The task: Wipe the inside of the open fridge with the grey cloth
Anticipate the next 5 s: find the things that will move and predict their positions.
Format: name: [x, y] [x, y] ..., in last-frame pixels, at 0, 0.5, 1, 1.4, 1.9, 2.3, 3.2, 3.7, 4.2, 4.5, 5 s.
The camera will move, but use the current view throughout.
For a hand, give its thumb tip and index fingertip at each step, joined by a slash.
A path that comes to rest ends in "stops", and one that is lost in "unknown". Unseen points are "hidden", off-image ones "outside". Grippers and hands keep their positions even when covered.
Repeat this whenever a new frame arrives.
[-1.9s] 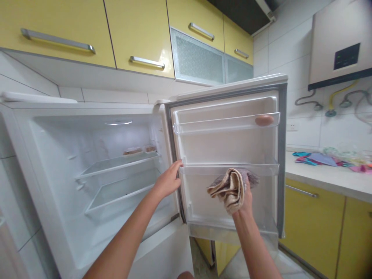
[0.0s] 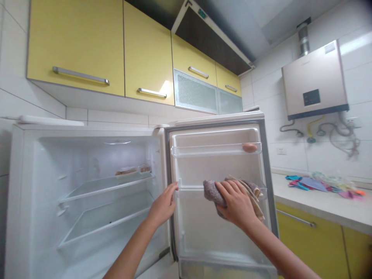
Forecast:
grey patterned cloth: [232, 195] [258, 192] [259, 150] [216, 151] [189, 148] [199, 148] [239, 147] [221, 146] [194, 146] [200, 146] [227, 145]
left hand: [170, 202]/[181, 190] [171, 203]/[181, 187] [172, 171]/[166, 154] [176, 159]/[179, 147] [172, 160]/[167, 144] [202, 155]/[199, 140] [250, 142]/[237, 144] [226, 141]/[217, 145] [196, 142]/[191, 147] [207, 144]/[202, 147] [230, 142]/[227, 144]
right hand: [221, 200]/[216, 184] [254, 194]/[255, 180] [256, 152]/[268, 143] [201, 160]/[196, 148] [179, 150]/[183, 142] [203, 143]/[203, 142] [257, 149]/[254, 134] [253, 149]/[246, 142] [255, 153]/[247, 143] stops

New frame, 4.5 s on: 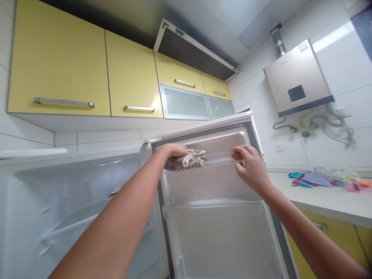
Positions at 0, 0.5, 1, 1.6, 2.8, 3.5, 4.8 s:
grey patterned cloth: [187, 160] [215, 155] [181, 158] [182, 160] [178, 157] [163, 174] [232, 172]
left hand: [193, 156]/[190, 160] [217, 152]/[215, 153] [179, 154]/[178, 153] [179, 158]/[183, 157] [172, 154]/[175, 153] [155, 175]/[156, 175] [237, 175]/[227, 167]
right hand: [240, 163]/[232, 154] [241, 163]/[232, 153] [241, 163]/[233, 154] [240, 164]/[232, 154] [241, 163]/[233, 153] [240, 165]/[232, 154] [245, 156]/[236, 148]

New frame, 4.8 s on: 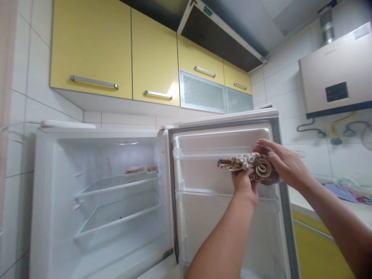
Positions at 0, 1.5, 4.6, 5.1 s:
grey patterned cloth: [250, 167] [248, 153] [113, 277] outside
left hand: [256, 170]/[243, 161] [255, 164]/[269, 151] unknown
right hand: [269, 152]/[258, 142] [263, 149]/[265, 131] [120, 257]/[122, 252] [128, 257]/[130, 253]

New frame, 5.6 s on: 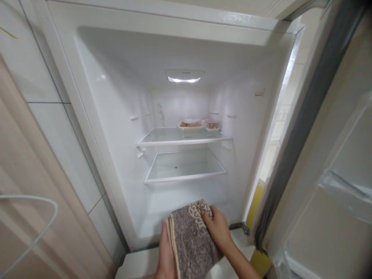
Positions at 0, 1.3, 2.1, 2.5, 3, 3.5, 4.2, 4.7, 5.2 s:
grey patterned cloth: [192, 239] [193, 208] [169, 213] [216, 208] [191, 218] [166, 215] [215, 208] [215, 206] [207, 189]
left hand: [182, 221]/[188, 215] [164, 239]/[163, 220] [164, 240]/[158, 222] [160, 239]/[159, 225] [159, 242]/[158, 226] [156, 243]/[155, 225] [161, 241]/[164, 224] [165, 233]/[166, 220] [164, 227]/[169, 213]
right hand: [203, 210]/[205, 215] [186, 209]/[188, 199] [154, 224]/[157, 210] [205, 208]/[207, 199] [177, 224]/[182, 209] [148, 230]/[150, 215] [208, 207]/[210, 199] [204, 207]/[206, 198] [197, 188]/[199, 183]

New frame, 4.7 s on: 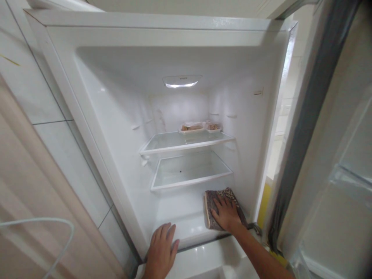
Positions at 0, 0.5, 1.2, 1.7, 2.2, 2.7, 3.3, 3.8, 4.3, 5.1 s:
grey patterned cloth: [223, 208] [213, 191] [190, 200] [220, 201] [226, 209] [211, 180] [210, 178] [220, 203] [225, 209] [212, 182]
left hand: [176, 240]/[176, 227] [174, 233]/[178, 219] [171, 234]/[177, 219] [173, 231]/[177, 220] [172, 222]/[175, 222] [170, 225]/[175, 225] [171, 224]/[175, 225] [171, 221]/[174, 223] [169, 221]/[173, 223] [169, 229]/[175, 224]
right hand: [213, 210]/[214, 200] [204, 191]/[205, 185] [181, 203]/[183, 194] [211, 204]/[214, 195] [217, 210]/[219, 201] [205, 183]/[207, 176] [202, 180]/[205, 176] [212, 204]/[213, 197] [217, 210]/[217, 200] [206, 184]/[207, 177]

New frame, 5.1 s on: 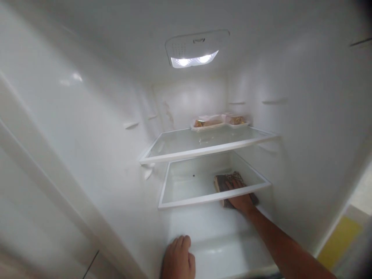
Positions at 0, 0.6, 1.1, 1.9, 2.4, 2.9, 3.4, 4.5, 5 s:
grey patterned cloth: [235, 190] [221, 202] [199, 237] [190, 191] [189, 220] [254, 217] [203, 221] [187, 192] hidden
left hand: [184, 255]/[191, 247] [185, 252]/[191, 243] [190, 251]/[188, 231] [185, 252]/[188, 228] [190, 250]/[189, 232] [183, 251]/[189, 236] [192, 254]/[190, 236] [185, 262]/[189, 255] [182, 261]/[189, 257]
right hand: [227, 192]/[226, 183] [214, 208]/[212, 198] [191, 265]/[184, 240] [181, 198]/[181, 190] [180, 252]/[175, 230] [239, 228]/[238, 214] [187, 239]/[186, 222] [175, 199]/[175, 191] unknown

